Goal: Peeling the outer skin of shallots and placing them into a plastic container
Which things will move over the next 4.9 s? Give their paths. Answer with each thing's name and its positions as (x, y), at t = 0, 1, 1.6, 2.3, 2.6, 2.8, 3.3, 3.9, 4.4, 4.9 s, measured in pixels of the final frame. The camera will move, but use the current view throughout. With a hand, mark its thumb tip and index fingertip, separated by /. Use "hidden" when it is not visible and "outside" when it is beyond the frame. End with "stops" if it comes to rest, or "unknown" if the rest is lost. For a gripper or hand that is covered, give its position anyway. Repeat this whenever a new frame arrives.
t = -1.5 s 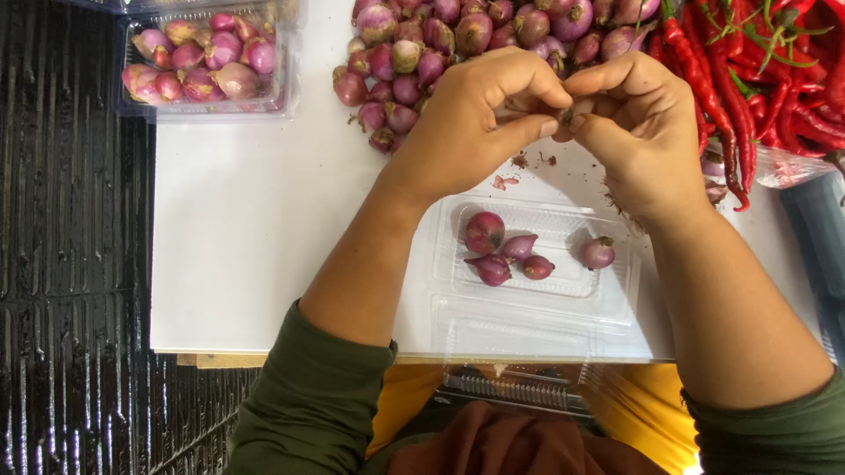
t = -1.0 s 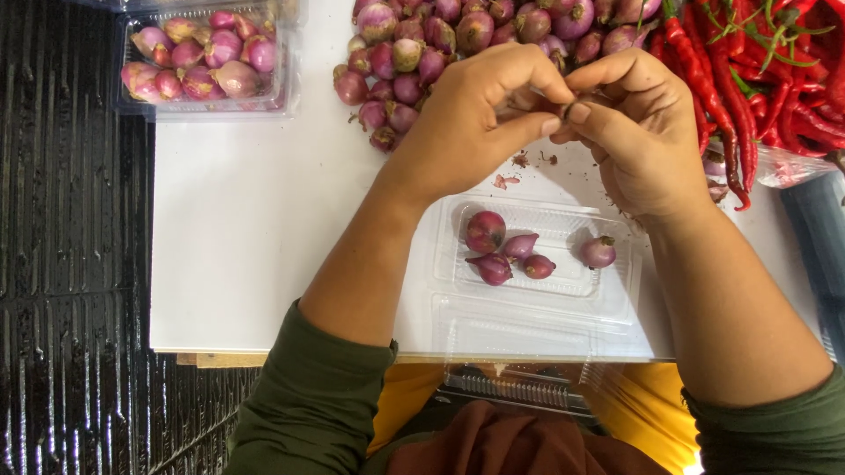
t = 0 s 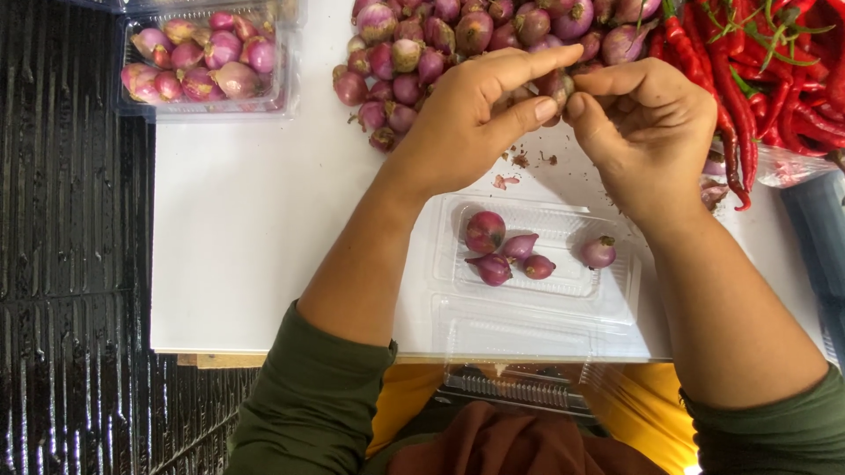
small purple shallot: (556, 90) (553, 91) (546, 99) (573, 75) (575, 69) (568, 75) (552, 93) (567, 94) (554, 114) (554, 113)
left hand: (554, 107)/(581, 46) (539, 97)/(583, 62) (532, 104)/(578, 66) (540, 83)/(545, 70) (549, 89)/(555, 100) (545, 84)/(547, 99) (528, 110)/(509, 113) (574, 103)/(560, 94) (544, 112)/(546, 103) (535, 114)/(545, 101)
right hand: (571, 95)/(582, 87) (568, 91)/(576, 76) (565, 95)/(574, 84) (583, 84)/(598, 63) (579, 82)/(591, 54) (566, 93)/(589, 60) (547, 114)/(569, 86) (571, 106)/(576, 73) (559, 122)/(559, 85) (565, 120)/(562, 84)

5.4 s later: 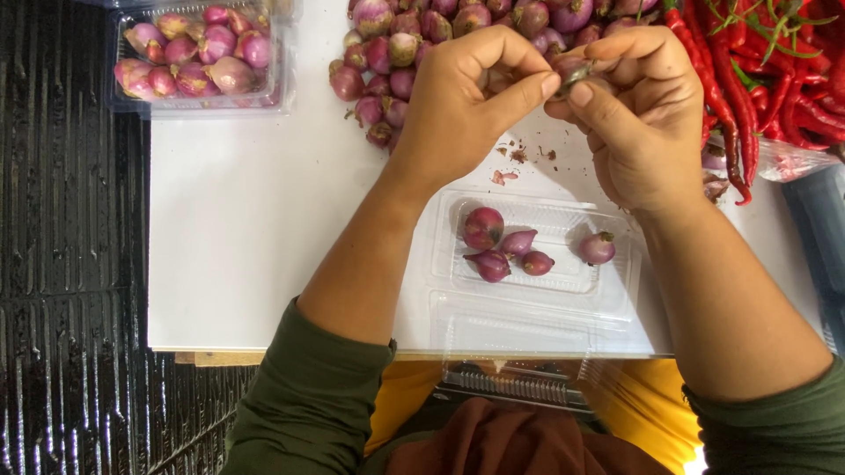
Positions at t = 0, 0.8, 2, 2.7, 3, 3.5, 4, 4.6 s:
small purple shallot: (570, 73) (574, 70) (562, 100) (547, 100) stops
left hand: (559, 79)/(548, 86) (561, 92)/(548, 103) (561, 112)/(565, 80) (554, 113)/(542, 93) (552, 104)/(555, 90) (554, 119)/(553, 91) (549, 121)/(555, 90) (555, 116)/(559, 87)
right hand: (572, 88)/(599, 56) (580, 84)/(598, 52) (561, 104)/(578, 83) (562, 87)/(563, 87) (570, 84)/(566, 96) (555, 103)/(566, 92) (564, 108)/(575, 94) (560, 100)/(576, 85)

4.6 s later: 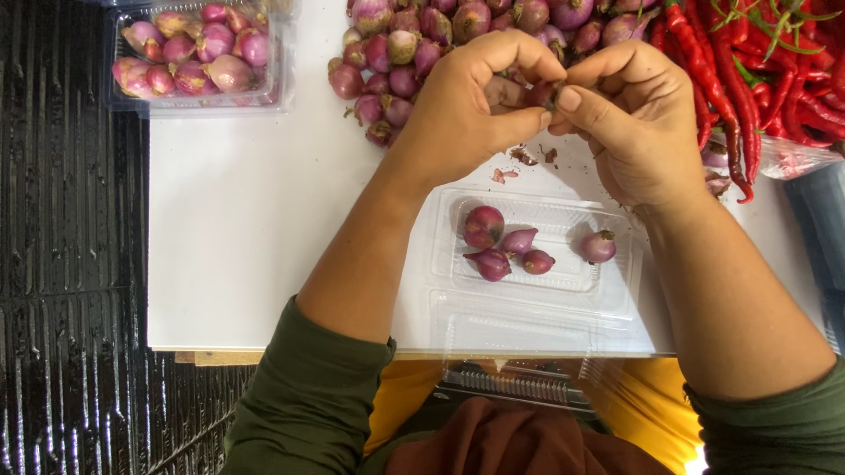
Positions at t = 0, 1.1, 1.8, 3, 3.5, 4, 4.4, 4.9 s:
small purple shallot: (547, 96) (531, 88) (540, 79) (548, 98) (547, 93) (530, 87) (545, 94) (550, 91)
left hand: (557, 112)/(561, 82) (538, 110)/(532, 86) (548, 103)/(547, 67) (555, 116)/(564, 84) (556, 113)/(563, 80) (535, 98)/(546, 85) (546, 108)/(552, 92) (560, 106)/(562, 83)
right hand: (561, 96)/(578, 81) (555, 84)/(551, 81) (588, 93)/(588, 100) (564, 91)/(573, 80) (565, 96)/(578, 83) (547, 92)/(555, 96) (581, 90)/(584, 97) (567, 89)/(573, 83)

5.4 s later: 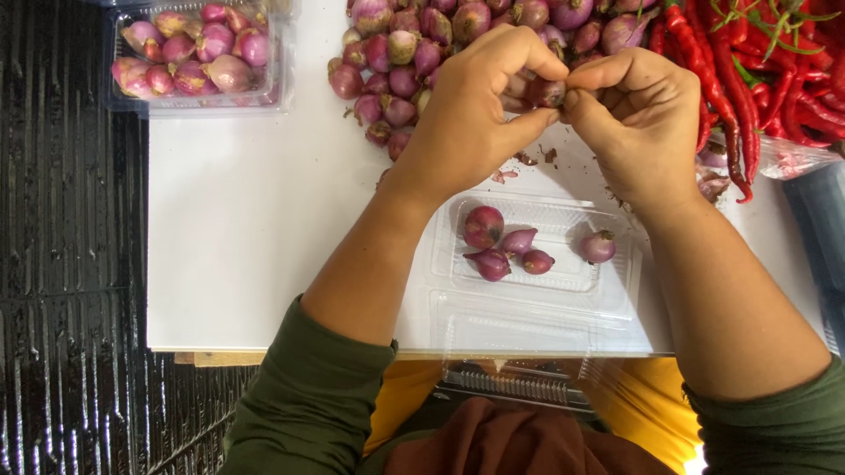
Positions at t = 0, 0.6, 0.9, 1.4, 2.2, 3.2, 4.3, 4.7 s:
small purple shallot: (547, 92) (535, 89) (548, 98) (536, 88) (553, 105) (538, 66) (548, 81) (554, 86)
left hand: (554, 108)/(563, 85) (533, 104)/(544, 90) (546, 114)/(552, 100) (558, 96)/(542, 90) (532, 91)/(548, 99) (538, 89)/(560, 55) (551, 103)/(568, 62) (562, 111)/(577, 69)
right hand: (564, 91)/(572, 86) (552, 92)/(561, 94) (581, 100)/(583, 103) (556, 86)/(562, 84) (575, 105)/(578, 107) (600, 101)/(579, 102) (565, 89)/(570, 88) (567, 86)/(574, 86)

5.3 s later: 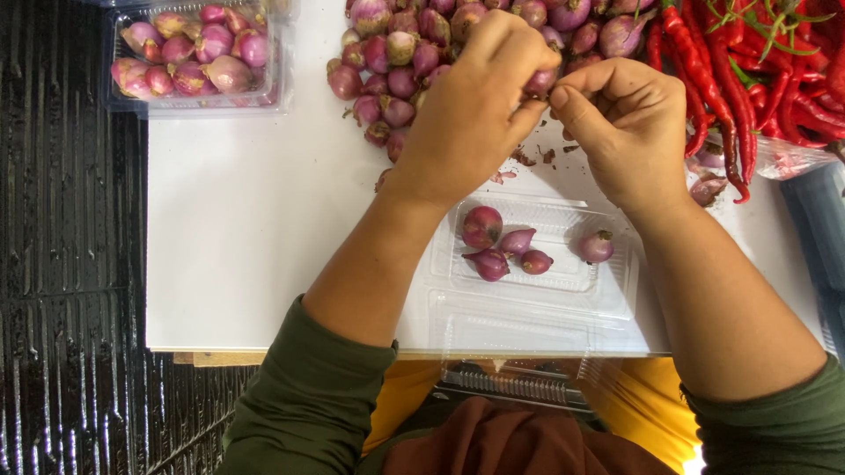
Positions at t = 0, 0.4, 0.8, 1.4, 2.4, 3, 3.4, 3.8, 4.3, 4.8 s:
small purple shallot: (540, 80) (551, 86) (549, 87) (519, 64) (545, 94) (553, 104) (556, 107) (554, 100) (538, 81) (545, 91)
left hand: (537, 93)/(542, 78) (547, 109)/(568, 75) (533, 103)/(576, 65) (499, 70)/(551, 26) (528, 99)/(564, 80) (549, 110)/(568, 90) (550, 113)/(569, 95) (547, 109)/(571, 89) (532, 92)/(542, 66) (550, 99)/(556, 82)
right hand: (553, 90)/(558, 95) (581, 92)/(584, 103) (598, 79)/(598, 86) (610, 82)/(580, 104) (560, 99)/(569, 86) (560, 110)/(577, 89) (563, 111)/(580, 88) (558, 109)/(586, 91) (560, 87)/(564, 88) (574, 96)/(580, 109)

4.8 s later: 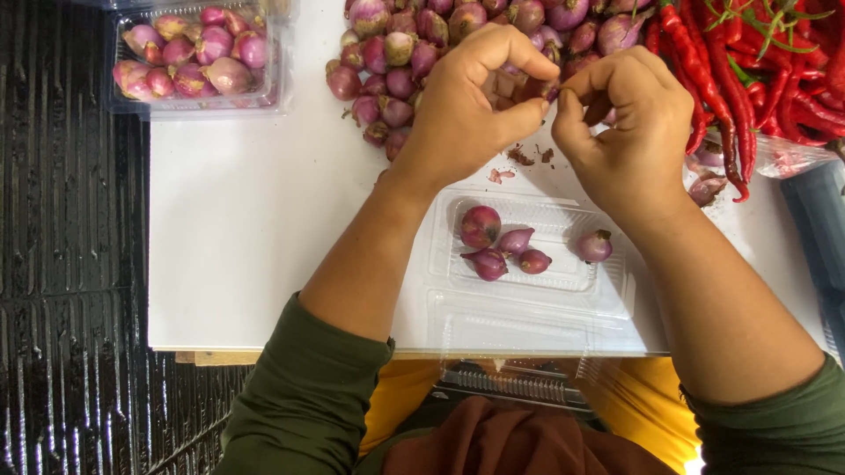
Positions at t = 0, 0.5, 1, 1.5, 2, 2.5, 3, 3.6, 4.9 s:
small purple shallot: (543, 90) (532, 79) (537, 89) (533, 90) (533, 78) (545, 87) (541, 85) (534, 70) (540, 83)
left hand: (548, 97)/(553, 80) (528, 87)/(535, 68) (531, 100)/(544, 84) (527, 102)/(546, 83) (521, 82)/(533, 57) (536, 98)/(554, 76) (539, 98)/(552, 78) (518, 82)/(543, 53) (538, 95)/(550, 68)
right hand: (573, 94)/(578, 107) (559, 78)/(559, 87) (557, 83)/(563, 102) (549, 90)/(560, 107) (560, 85)/(560, 84) (562, 87)/(565, 97) (564, 89)/(566, 105) (584, 97)/(583, 103) (559, 84)/(568, 90)

